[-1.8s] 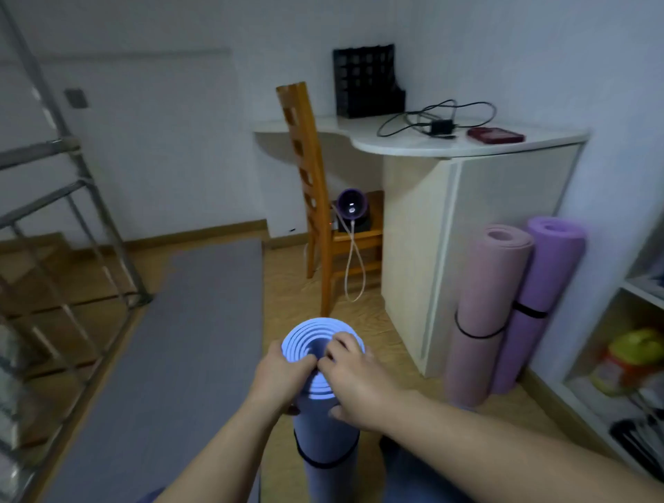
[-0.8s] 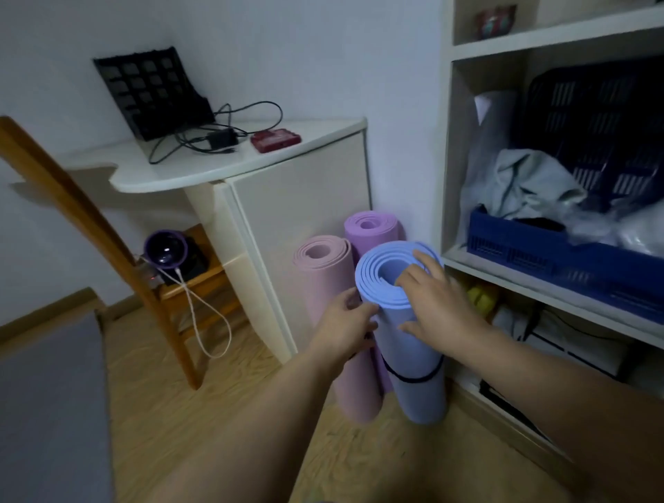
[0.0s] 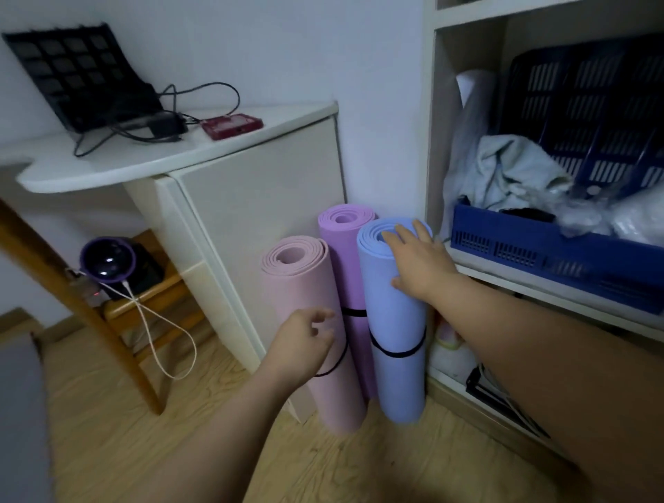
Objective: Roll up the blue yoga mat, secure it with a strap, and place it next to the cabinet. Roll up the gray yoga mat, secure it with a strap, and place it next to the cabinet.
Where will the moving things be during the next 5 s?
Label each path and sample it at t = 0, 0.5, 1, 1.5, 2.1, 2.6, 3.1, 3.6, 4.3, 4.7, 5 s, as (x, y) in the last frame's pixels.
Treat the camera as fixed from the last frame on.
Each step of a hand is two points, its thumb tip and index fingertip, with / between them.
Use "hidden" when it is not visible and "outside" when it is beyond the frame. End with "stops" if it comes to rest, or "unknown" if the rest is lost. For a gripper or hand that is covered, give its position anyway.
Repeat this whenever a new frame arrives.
blue rolled yoga mat: (396, 322) outside stops
gray yoga mat: (21, 425) (21, 425) (21, 425) (21, 425) outside outside outside outside outside outside outside
left hand: (323, 324)/(329, 306) outside/(41, 483) outside outside outside outside unknown
right hand: (390, 275)/(382, 228) outside outside outside outside outside unknown

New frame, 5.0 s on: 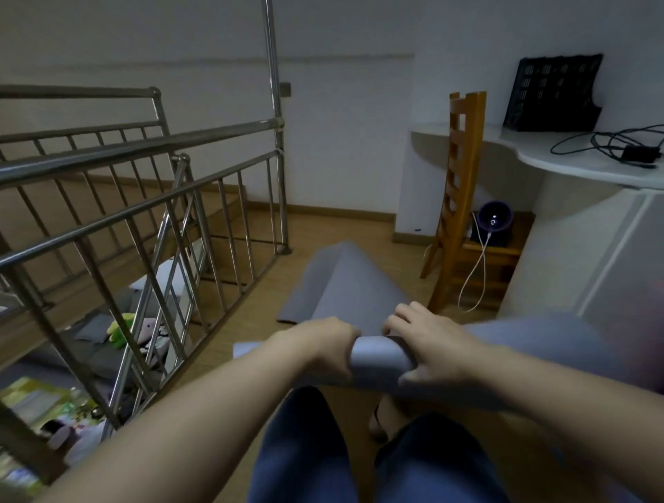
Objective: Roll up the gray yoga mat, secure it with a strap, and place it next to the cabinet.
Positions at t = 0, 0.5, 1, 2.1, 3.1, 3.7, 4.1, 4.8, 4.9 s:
gray yoga mat: (379, 347) (371, 368) (410, 381) (435, 390) (424, 389) (416, 381) (420, 381) (418, 374) (409, 370)
left hand: (347, 372)/(354, 345) (343, 399)/(342, 358) (376, 424)/(373, 380) (416, 440)/(383, 455) (385, 427)/(359, 446) (385, 425)/(373, 424) (375, 452)/(364, 436) (373, 393)/(367, 400) (372, 386)/(361, 390)
right hand: (403, 381)/(384, 331) (403, 393)/(401, 365) (430, 425)/(440, 399) (422, 455)/(461, 469) (450, 445)/(484, 481) (452, 438)/(476, 464) (458, 443)/(480, 467) (454, 410)/(464, 432) (450, 399)/(459, 423)

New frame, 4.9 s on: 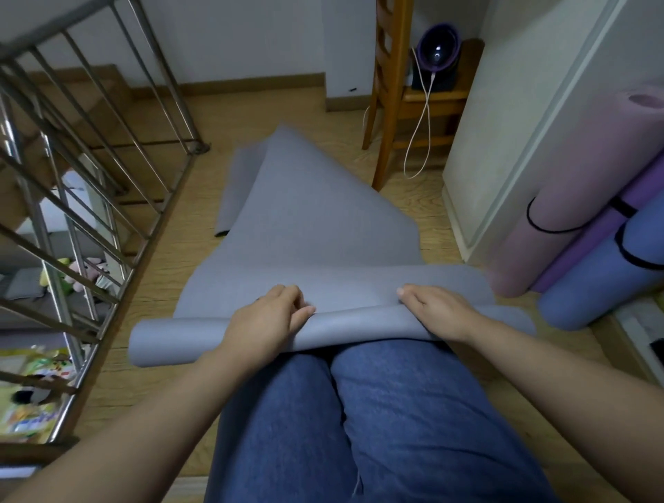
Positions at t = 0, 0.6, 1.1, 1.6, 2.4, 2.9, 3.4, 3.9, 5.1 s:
gray yoga mat: (337, 296) (340, 292) (342, 288) (346, 339) (342, 318) (349, 300) (339, 327) (335, 372) (311, 368)
left hand: (310, 300)/(299, 306) (326, 343)/(317, 315) (312, 340)/(302, 319) (319, 411)/(311, 383) (348, 385)/(340, 345) (315, 372)/(332, 327) (320, 404)/(330, 367) (319, 447)/(321, 386) (292, 440)/(304, 383)
right hand: (400, 288)/(411, 310) (423, 320)/(416, 307) (416, 315)/(411, 305) (424, 386)/(410, 356) (375, 394)/(378, 346) (369, 362)/(377, 321) (372, 391)/(378, 345) (383, 457)/(371, 397) (368, 433)/(348, 370)

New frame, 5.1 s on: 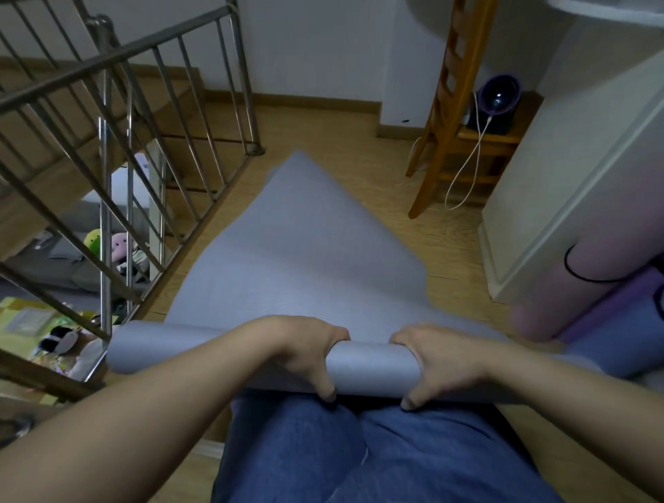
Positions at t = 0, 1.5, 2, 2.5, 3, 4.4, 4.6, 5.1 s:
gray yoga mat: (358, 342) (385, 312) (384, 353) (378, 342) (381, 328) (375, 336) (379, 328) (392, 375)
left hand: (336, 397)/(348, 356) (364, 348)/(373, 301) (360, 413)/(370, 368) (360, 385)/(374, 333) (365, 360)/(376, 314) (371, 368)/(378, 320) (367, 360)/(375, 301) (382, 417)/(378, 354)
right hand: (403, 407)/(389, 353) (414, 360)/(399, 319) (422, 422)/(398, 348) (408, 390)/(389, 320) (409, 377)/(395, 311) (398, 381)/(380, 306) (397, 363)/(381, 300) (432, 433)/(393, 359)

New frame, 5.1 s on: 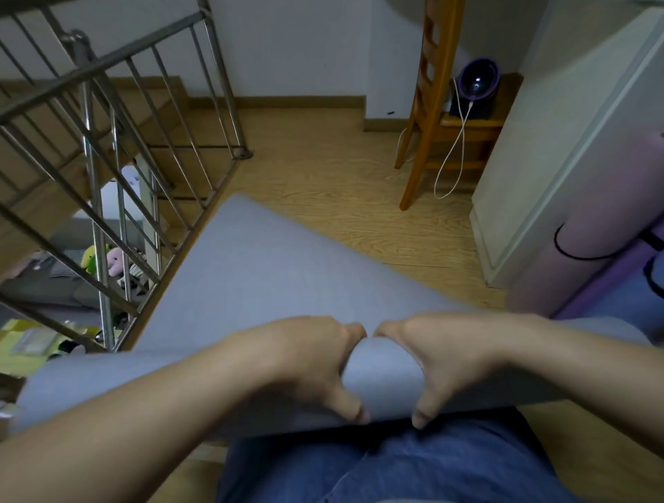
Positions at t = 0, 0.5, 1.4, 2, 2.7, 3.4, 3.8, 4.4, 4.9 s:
gray yoga mat: (373, 368) (375, 356) (365, 333) (369, 348) (368, 332) (354, 356) (353, 385) (361, 355) (353, 335)
left hand: (364, 411)/(359, 349) (363, 392)/(369, 328) (355, 365)/(358, 301) (362, 382)/(363, 316) (357, 365)/(359, 300) (361, 382)/(353, 356) (347, 400)/(351, 368) (357, 373)/(362, 317) (341, 374)/(351, 302)
right hand: (414, 423)/(375, 352) (394, 406)/(367, 347) (379, 368)/(363, 303) (390, 393)/(358, 342) (387, 371)/(369, 300) (396, 407)/(355, 333) (394, 435)/(364, 367) (393, 423)/(360, 319) (379, 386)/(353, 294)

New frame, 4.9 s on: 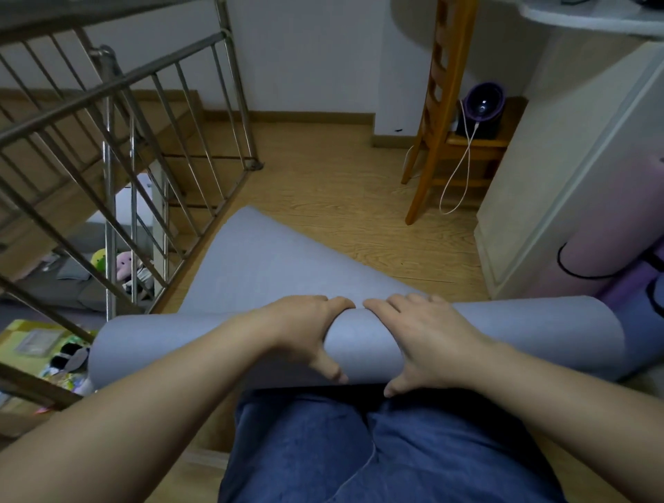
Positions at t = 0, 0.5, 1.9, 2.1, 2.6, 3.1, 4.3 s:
gray yoga mat: (360, 340) (358, 334) (373, 291) (381, 358) (375, 340) (362, 319) (373, 341)
left hand: (347, 376)/(358, 309) (347, 368)/(352, 307) (356, 323)/(369, 243) (364, 399)/(379, 319) (361, 361)/(363, 289) (347, 354)/(350, 276) (368, 338)/(368, 284)
right hand: (384, 390)/(361, 301) (381, 378)/(358, 303) (400, 315)/(370, 265) (418, 399)/(380, 336) (401, 386)/(373, 309) (386, 361)/(367, 284) (393, 388)/(363, 298)

